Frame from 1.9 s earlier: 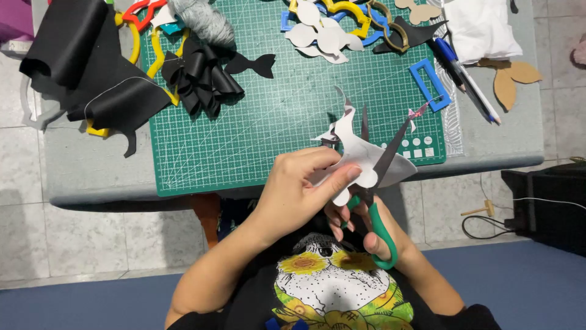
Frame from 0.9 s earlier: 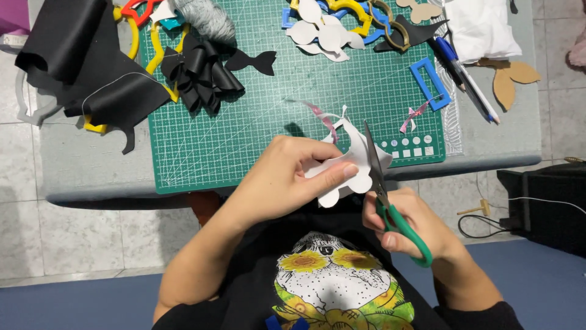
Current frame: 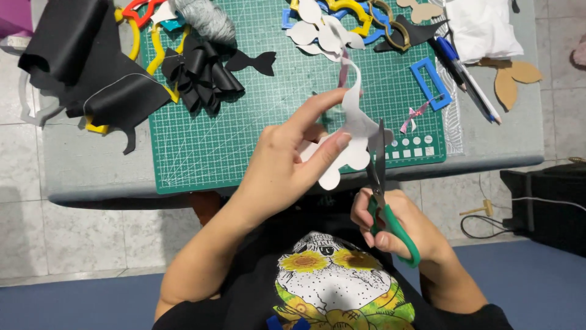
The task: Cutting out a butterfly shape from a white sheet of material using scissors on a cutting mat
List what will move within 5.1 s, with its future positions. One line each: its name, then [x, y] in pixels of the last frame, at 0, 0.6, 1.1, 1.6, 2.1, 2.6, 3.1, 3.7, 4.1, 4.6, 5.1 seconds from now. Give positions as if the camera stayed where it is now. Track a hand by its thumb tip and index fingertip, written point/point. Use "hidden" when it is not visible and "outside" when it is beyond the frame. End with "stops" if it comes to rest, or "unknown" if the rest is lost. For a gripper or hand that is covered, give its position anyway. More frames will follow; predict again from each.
green-handled scissors: [379, 195] [376, 193] [381, 195] [376, 194] [368, 190] [366, 191] [365, 191] [372, 192] [381, 198] [384, 199] [355, 179]
white sheet with pink patterned back: [353, 142] [356, 166] [354, 167] [351, 167] [364, 162] [356, 159] [353, 162] [348, 169] [345, 175] [338, 173] [335, 121]
left hand: [347, 138]/[348, 97] [356, 164]/[362, 94] [355, 168]/[362, 108] [361, 161]/[330, 117] [359, 155]/[354, 163] [359, 160]/[344, 150] [358, 160]/[353, 168] [352, 161]/[346, 169] [351, 168]/[343, 173] [354, 170]/[351, 170] [361, 162]/[347, 160]
right hand: [375, 238]/[370, 227] [377, 239]/[369, 223] [381, 242]/[384, 229] [371, 239]/[377, 227] [361, 233]/[354, 223] [361, 231]/[354, 221] [364, 226]/[342, 220] [367, 237]/[366, 234] [371, 240]/[383, 237] [369, 239]/[388, 236] [326, 207]/[339, 205]

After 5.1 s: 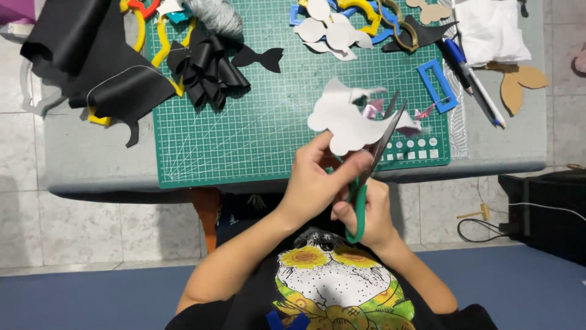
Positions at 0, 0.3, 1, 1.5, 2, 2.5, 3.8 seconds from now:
green-handled scissors: [363, 179] [366, 180] [379, 180] [381, 184] [379, 182] [385, 185] [393, 193]
white sheet with pink patterned back: [346, 119] [340, 109] [355, 116] [355, 117] [364, 123] [366, 126] [375, 145]
left hand: [371, 161]/[356, 159] [357, 137]/[349, 150] [357, 149]/[343, 165] [357, 153]/[346, 167] [363, 150]/[355, 167] [360, 154]/[354, 167] [364, 177]/[349, 190]
right hand: [333, 205]/[345, 204] [347, 229]/[345, 215] [373, 230]/[366, 216] [371, 228]/[379, 222] [370, 237]/[368, 216] [375, 231]/[388, 222] [389, 239]/[405, 220]

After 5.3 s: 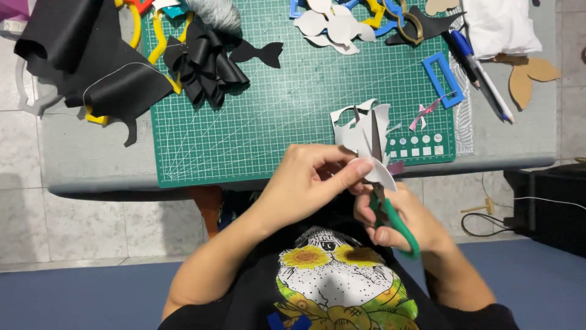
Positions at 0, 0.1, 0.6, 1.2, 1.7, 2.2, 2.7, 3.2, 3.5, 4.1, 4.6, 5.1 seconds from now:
green-handled scissors: [379, 191] [375, 194] [367, 195] [367, 200] [368, 199] [368, 200] [367, 190] [367, 189] [368, 189] [369, 191] [373, 193] [373, 193]
white sheet with pink patterned back: [363, 139] [363, 141] [361, 141] [360, 146] [364, 145] [370, 143] [366, 141] [365, 142] [364, 142] [364, 135] [357, 127] [357, 127]
left hand: [367, 165]/[368, 176] [363, 164]/[360, 170] [356, 161]/[351, 162] [356, 170]/[355, 168] [354, 155]/[357, 155] [364, 149]/[356, 150] [356, 155]/[356, 155] [358, 159]/[360, 160] [356, 158]/[357, 161] [362, 147]/[365, 155] stops
right hand: [371, 249]/[369, 232] [367, 247]/[363, 230] [354, 247]/[349, 225] [349, 245]/[351, 227] [347, 237]/[354, 224] [351, 232]/[356, 226] [362, 233]/[345, 224] [372, 233]/[341, 217] [366, 231]/[349, 223] [354, 234]/[342, 214] [359, 232]/[355, 221] [361, 231]/[363, 223]

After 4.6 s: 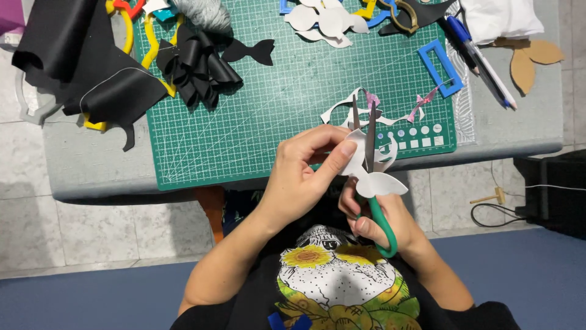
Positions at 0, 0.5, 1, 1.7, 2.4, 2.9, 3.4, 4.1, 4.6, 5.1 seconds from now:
green-handled scissors: [368, 187] [367, 188] [368, 182] [361, 142] [435, 149] [431, 139] [404, 108] [399, 108] [398, 122] [399, 133]
white sheet with pink patterned back: [355, 126] [355, 126] [355, 126] [355, 126] [355, 126] [341, 111] [339, 128] [316, 118] [310, 122] [320, 114]
white butterfly cutout: [363, 172] [359, 175] [354, 177] [330, 133] outside outside stops
left hand: [351, 143]/[355, 150] [351, 141]/[356, 151] [350, 143]/[354, 155] [319, 101]/[322, 116] outside [326, 125]/[323, 81] [335, 131]/[330, 106] [305, 136]/[297, 142] [324, 138]/[317, 159] [324, 143]/[321, 142]
right hand: [354, 228]/[352, 217] [355, 227]/[359, 218] [358, 226]/[362, 216] [346, 181]/[374, 169] [402, 174]/[414, 183] [386, 159]/[404, 164] [364, 125]/[384, 128] [348, 135]/[372, 138] [344, 133]/[368, 144] [344, 148]/[370, 158]

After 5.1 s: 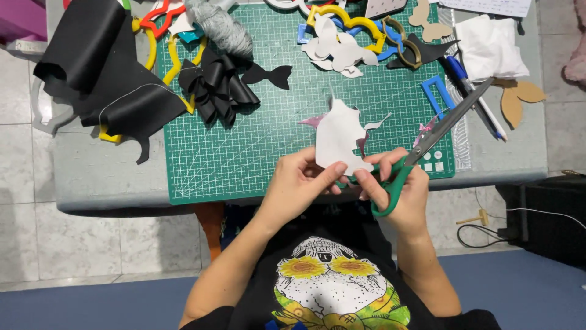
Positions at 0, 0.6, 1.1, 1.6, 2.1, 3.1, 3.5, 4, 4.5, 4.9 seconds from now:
green-handled scissors: [412, 159] [365, 219] [360, 199] [361, 200] [365, 203] [376, 202] stops
white sheet with pink patterned back: [339, 138] [332, 119] [345, 127] [346, 131] [346, 136] [370, 144] [376, 151] [374, 155] [378, 160] [372, 163]
left hand: [345, 165]/[340, 164] [341, 148]/[338, 150] [353, 157]/[346, 168] [354, 161]/[348, 171] [351, 165]/[344, 178] [356, 171]/[351, 182] [358, 172]/[353, 189] [359, 180]/[355, 198] [355, 181]/[352, 193] [355, 184]/[354, 195]
right hand: [360, 170]/[384, 181] [370, 255]/[359, 252] [352, 233]/[340, 221] [350, 236]/[339, 222] [350, 239]/[353, 232] [366, 243]/[371, 234] [367, 245]/[360, 228] [365, 247]/[377, 234] [369, 245]/[370, 230] [369, 245]/[381, 230]

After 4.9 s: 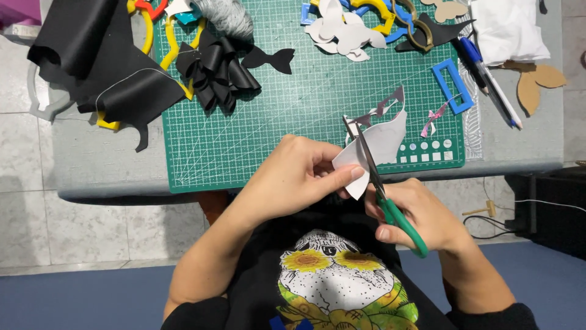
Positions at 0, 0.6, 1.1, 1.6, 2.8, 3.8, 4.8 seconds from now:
green-handled scissors: [379, 190] [383, 191] [368, 193] [364, 194] [377, 187] stops
left hand: [356, 173]/[355, 185] [355, 166]/[349, 167] [359, 170]/[349, 180] [363, 169]/[353, 182] [374, 147]/[361, 154] [371, 157]/[363, 168] [377, 151]/[366, 103]
right hand: [371, 237]/[383, 221] [371, 235]/[395, 221] [360, 243]/[342, 218] [350, 229]/[346, 218] [361, 217]/[352, 208] [375, 223]/[354, 218] [365, 224]/[358, 222]

